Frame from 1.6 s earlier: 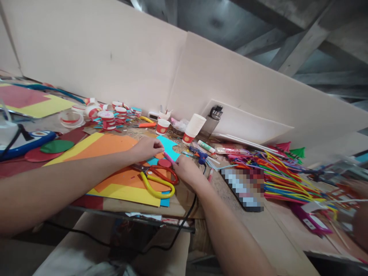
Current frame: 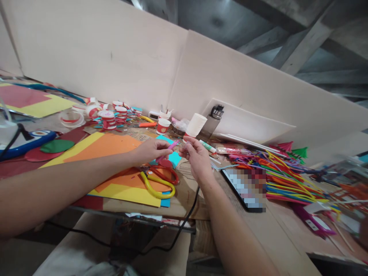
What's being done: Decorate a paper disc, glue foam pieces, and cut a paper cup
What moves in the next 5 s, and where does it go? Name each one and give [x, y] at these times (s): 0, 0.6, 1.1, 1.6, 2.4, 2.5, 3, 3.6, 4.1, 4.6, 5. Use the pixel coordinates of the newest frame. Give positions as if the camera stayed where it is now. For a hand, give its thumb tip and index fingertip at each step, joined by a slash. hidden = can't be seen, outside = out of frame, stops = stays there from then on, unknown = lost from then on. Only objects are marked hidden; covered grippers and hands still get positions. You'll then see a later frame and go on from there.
red and orange disc: [166, 163] [166, 163] [166, 163] [166, 163] [166, 163] [166, 163] [166, 163] [164, 160] [165, 153] [175, 146] [173, 145]
pink pen: [171, 146] [173, 146] [173, 147] [172, 148] [172, 149] [176, 148] [174, 161] hidden hidden [173, 162] [173, 162]
left hand: [174, 151]/[169, 157] [172, 149]/[172, 152] [172, 150]/[171, 152] [171, 151]/[173, 150] [172, 152]/[173, 151] [172, 146]/[173, 150] [161, 156]/[162, 157] [163, 153]/[159, 156] [160, 150]/[162, 151] [168, 147]/[171, 146] [174, 151]/[177, 141]
right hand: [187, 142]/[186, 139] [185, 145]/[183, 143] [180, 148]/[179, 146] [179, 148]/[180, 146] [179, 149]/[179, 148] [184, 148]/[183, 147] [188, 161]/[187, 166] [168, 164]/[162, 162] [171, 153]/[168, 159] [177, 148]/[178, 150] [173, 147]/[175, 151]

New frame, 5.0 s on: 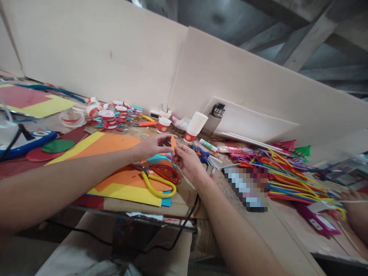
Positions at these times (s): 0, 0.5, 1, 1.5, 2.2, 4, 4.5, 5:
red and orange disc: [174, 143] [172, 143] [170, 145] [172, 147] [171, 150] [149, 131] [151, 132] [154, 136]
blue hot glue gun: [202, 155] [202, 155] [202, 155] [202, 155] [202, 155] hidden [212, 136] [191, 134]
left hand: [175, 150]/[178, 140] [172, 141]/[170, 151] [172, 141]/[171, 152] [173, 145]/[176, 146] [171, 152]/[176, 149] [158, 132]/[160, 131] stops

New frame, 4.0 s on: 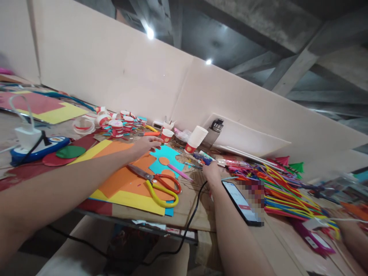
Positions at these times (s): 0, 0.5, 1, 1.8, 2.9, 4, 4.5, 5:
blue hot glue gun: hidden [212, 150] [194, 148] [191, 151] [191, 152] [193, 151] [190, 152] [194, 151]
left hand: [163, 143]/[164, 143] [163, 145]/[165, 145] [163, 144]/[164, 144] [168, 149]/[170, 145] [161, 147]/[169, 145] [164, 145]/[169, 142] stops

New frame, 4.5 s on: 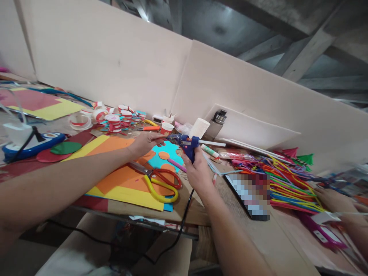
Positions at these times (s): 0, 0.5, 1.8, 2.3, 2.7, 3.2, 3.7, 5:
red and orange disc: [160, 139] [160, 138] [162, 136] [164, 140] [165, 145] [170, 149] [172, 154] [173, 151]
blue hot glue gun: [189, 144] [193, 143] [197, 143] [204, 152] [200, 155] [206, 161] stops
left hand: [163, 140]/[168, 139] [163, 139]/[168, 137] [164, 136]/[167, 136] [166, 142]/[169, 142] [167, 147]/[169, 147] [173, 152]/[173, 153] [177, 159]/[170, 163] [173, 156]/[173, 155]
right hand: [184, 153]/[186, 141] [187, 151]/[189, 142] [192, 150]/[192, 147] [199, 154]/[201, 155] [199, 157]/[200, 158] [175, 153]/[176, 151] [175, 153]/[176, 157] [176, 154]/[175, 149]

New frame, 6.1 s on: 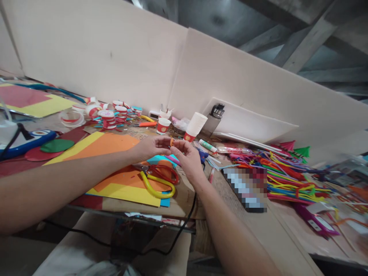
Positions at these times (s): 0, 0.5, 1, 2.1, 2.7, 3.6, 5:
red and orange disc: [171, 143] [172, 145] [173, 146] [172, 148] stops
right hand: [172, 147]/[172, 145] [174, 148]/[173, 150] [174, 146]/[173, 151] [173, 148]/[175, 152] [175, 146]/[176, 150] [173, 148]/[175, 151] [171, 150]/[173, 155]

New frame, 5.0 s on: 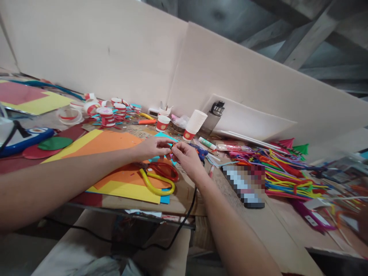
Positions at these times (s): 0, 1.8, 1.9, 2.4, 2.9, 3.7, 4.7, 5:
red and orange disc: [171, 148] [159, 133] [159, 133] [159, 132] [158, 131] [159, 130] [156, 129] [159, 133]
blue hot glue gun: [202, 153] [203, 129] [203, 129] [187, 134] [186, 135] stops
left hand: [172, 152]/[179, 146] [161, 136]/[165, 129] [161, 136]/[165, 129] [161, 135]/[164, 127] [161, 138]/[166, 128] [164, 140]/[166, 126] [163, 138]/[163, 125] [165, 142]/[166, 128]
right hand: [171, 147]/[173, 153] [197, 139]/[200, 140] [196, 139]/[199, 139] [182, 146]/[184, 137] [182, 144]/[184, 135] [183, 145]/[184, 132] [180, 148]/[180, 137] [183, 146]/[183, 135]

